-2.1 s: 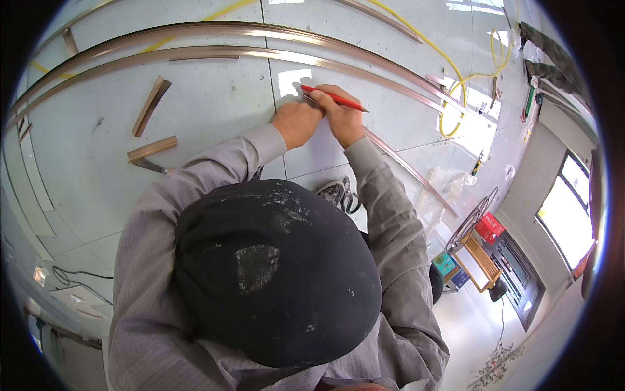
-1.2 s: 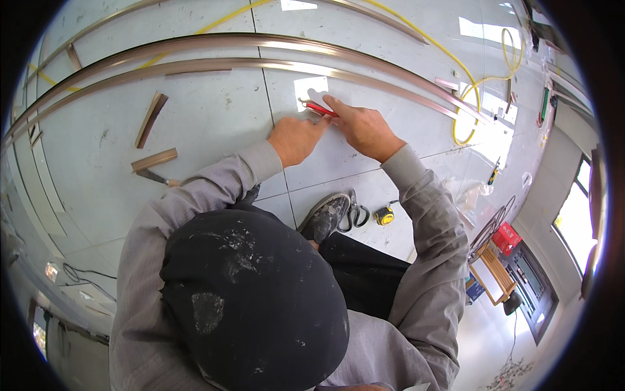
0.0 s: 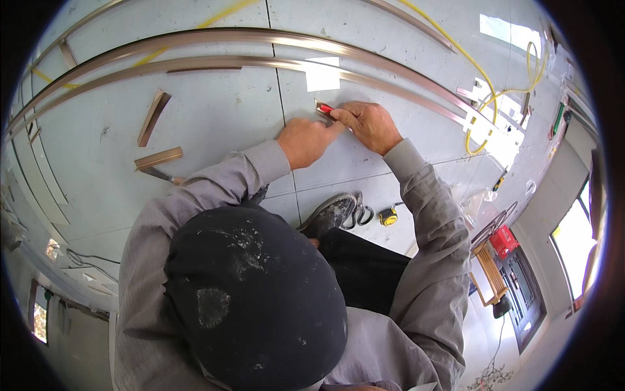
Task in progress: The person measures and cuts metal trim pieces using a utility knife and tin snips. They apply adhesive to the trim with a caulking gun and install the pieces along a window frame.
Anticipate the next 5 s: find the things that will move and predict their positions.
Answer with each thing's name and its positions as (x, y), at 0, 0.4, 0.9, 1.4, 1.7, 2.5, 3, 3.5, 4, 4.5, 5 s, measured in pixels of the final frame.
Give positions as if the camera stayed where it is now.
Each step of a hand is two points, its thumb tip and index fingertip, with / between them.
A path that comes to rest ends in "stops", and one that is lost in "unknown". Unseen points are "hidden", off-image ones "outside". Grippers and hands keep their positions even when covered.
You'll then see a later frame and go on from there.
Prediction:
red carpenter pencil: (330, 111) (329, 113) (323, 103) (320, 93) (322, 101) (335, 192) stops
rose-gold metal trim strip: (346, 127) (342, 126) (448, 214) (440, 207) (369, 142) (460, 248) (487, 274) (486, 321) (489, 314) (487, 294) (455, 235)
left hand: (323, 136)/(335, 126) (323, 138)/(333, 128) (318, 131)/(329, 121) (320, 127)/(332, 118) (319, 129)/(333, 120) (349, 144)/(338, 145) (443, 217)/(458, 156) (487, 275)/(502, 239) (465, 255)/(496, 216) (431, 166)/(440, 151) (323, 123)/(319, 120)
right hand: (336, 114)/(343, 118) (330, 114)/(341, 120) (326, 108)/(337, 114) (329, 100)/(330, 105) (328, 107)/(332, 110) (367, 178)/(389, 164) (464, 222)/(464, 203) (465, 275)/(464, 232) (469, 264)/(459, 225) (464, 232)/(453, 209) (387, 166)/(389, 178)

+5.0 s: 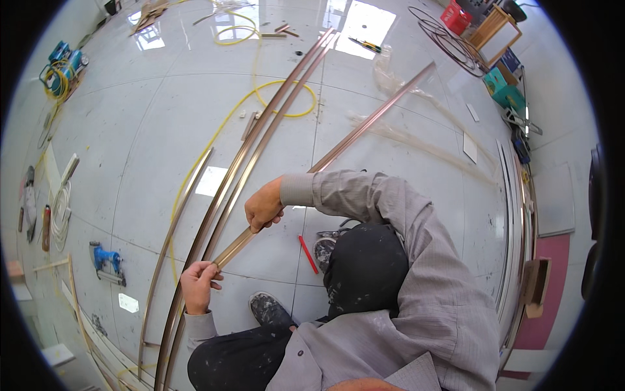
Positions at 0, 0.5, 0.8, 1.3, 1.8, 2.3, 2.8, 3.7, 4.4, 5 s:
rose-gold metal trim strip: (330, 156) (320, 178) (310, 182) (306, 179) (279, 200) (279, 200) (279, 200) (254, 236) (268, 221) (256, 235)
black-handled metal snips: (337, 233) (337, 233) (337, 233) (341, 237) (285, 248) (239, 273) (218, 241) (243, 242) (243, 225) (243, 240)
left hand: (214, 266)/(216, 266) (239, 265)/(239, 268) (237, 259)/(238, 262) (238, 253)/(231, 254) (278, 264)/(278, 254) (260, 279)/(268, 277) (270, 266)/(264, 255) (278, 236)/(269, 229) (275, 242)/(265, 229) (276, 236)/(267, 232)
right hand: (257, 229)/(271, 225) (317, 214)/(316, 210) (369, 222)/(370, 220) (352, 237)/(342, 230) (295, 247)/(305, 243) (235, 265)/(244, 265) (231, 233)/(239, 229) (255, 231)/(256, 228) (254, 217)/(253, 214) (257, 231)/(256, 228)

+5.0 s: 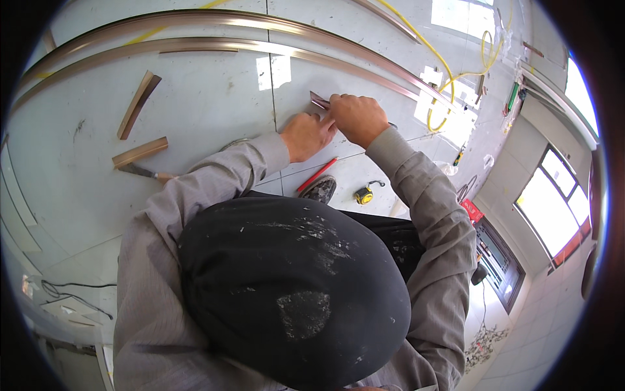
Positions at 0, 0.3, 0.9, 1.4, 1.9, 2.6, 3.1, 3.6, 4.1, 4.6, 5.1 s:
rose-gold metal trim strip: (323, 105) (322, 104) (320, 103) (321, 105) (319, 106) (320, 104) (318, 103) (415, 169) (473, 212) (470, 164) (483, 208)
black-handled metal snips: (330, 104) (327, 103) (326, 104) (325, 106) (323, 105) (329, 103) (327, 103) (369, 189) (347, 198) stops
left hand: (331, 133)/(332, 121) (331, 134)/(330, 127) (329, 135)/(334, 125) (331, 133)/(328, 129) (331, 136)/(330, 128) (324, 130)/(331, 118) (323, 131)/(331, 119) (338, 111)/(349, 107) (425, 99)/(442, 96) (520, 89)/(520, 54) (535, 87)/(536, 70)
right hand: (339, 114)/(341, 110) (336, 113)/(340, 112) (331, 110)/(337, 111) (333, 112)/(338, 113) (333, 112)/(336, 112) (337, 111)/(338, 110) (334, 107)/(334, 106) (360, 188)/(364, 189) (435, 153)/(456, 146) (457, 168)/(461, 167) (448, 174)/(441, 160)

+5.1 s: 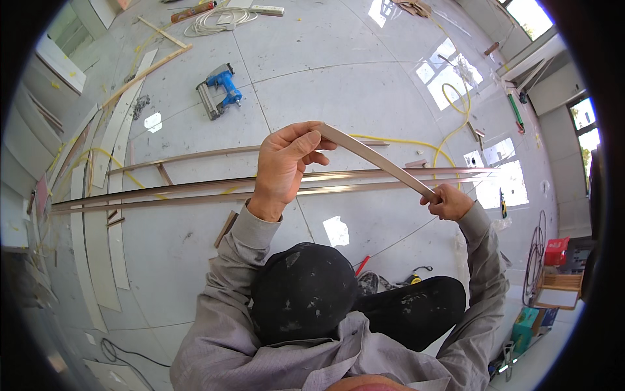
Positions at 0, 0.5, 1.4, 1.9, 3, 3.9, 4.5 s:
rose-gold metal trim strip: (439, 200) (437, 200) (426, 220) (470, 200) (456, 195) (464, 215) (461, 211)
left hand: (312, 133)/(322, 123) (313, 136)/(319, 131) (210, 99)/(208, 98) (161, 110)/(159, 97) (231, 155)/(226, 141) (263, 151)/(259, 140) (269, 149)/(264, 139)
right hand: (432, 210)/(425, 206) (430, 212)/(422, 208) (416, 220)/(418, 219) (463, 197)/(462, 193) (454, 195)/(456, 190) (456, 222)/(461, 211) (454, 214)/(457, 207)

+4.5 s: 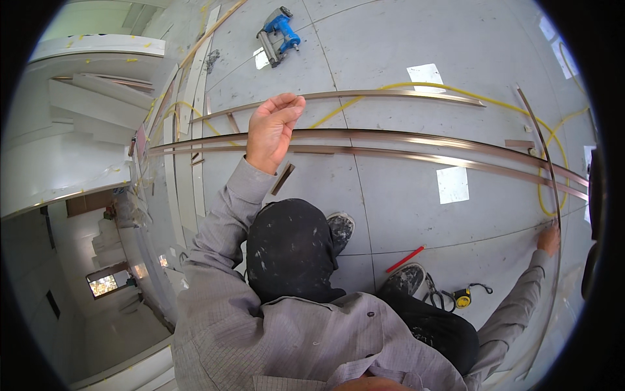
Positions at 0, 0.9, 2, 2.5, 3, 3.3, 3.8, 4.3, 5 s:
rose-gold metal trim strip: (559, 230) (554, 223) (463, 243) (520, 218) (532, 297) outside hidden hidden hidden
left hand: (296, 109)/(292, 97) (320, 123)/(321, 112) (259, 110)/(266, 111) (337, 57)/(341, 39) outside unknown
right hand: (551, 230)/(557, 222) (551, 222)/(553, 213) (465, 248)/(471, 233) (514, 223)/(517, 225) (501, 366)/(499, 369) outside unknown

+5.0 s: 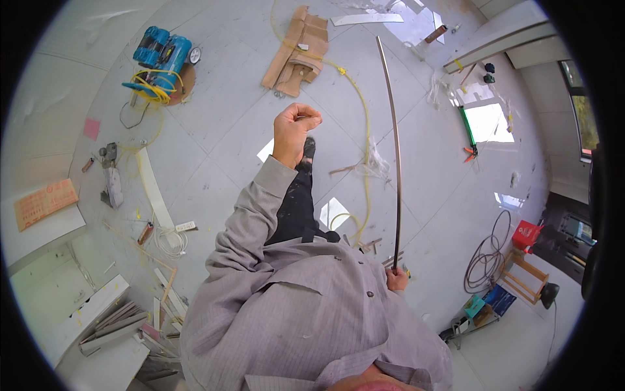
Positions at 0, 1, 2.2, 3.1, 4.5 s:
rose-gold metal trim strip: (396, 252) (429, 120) outside outside outside
left hand: (318, 119)/(314, 112) (318, 35)/(318, 31) outside outside outside
right hand: (386, 269)/(389, 274) (422, 128)/(426, 137) outside outside outside

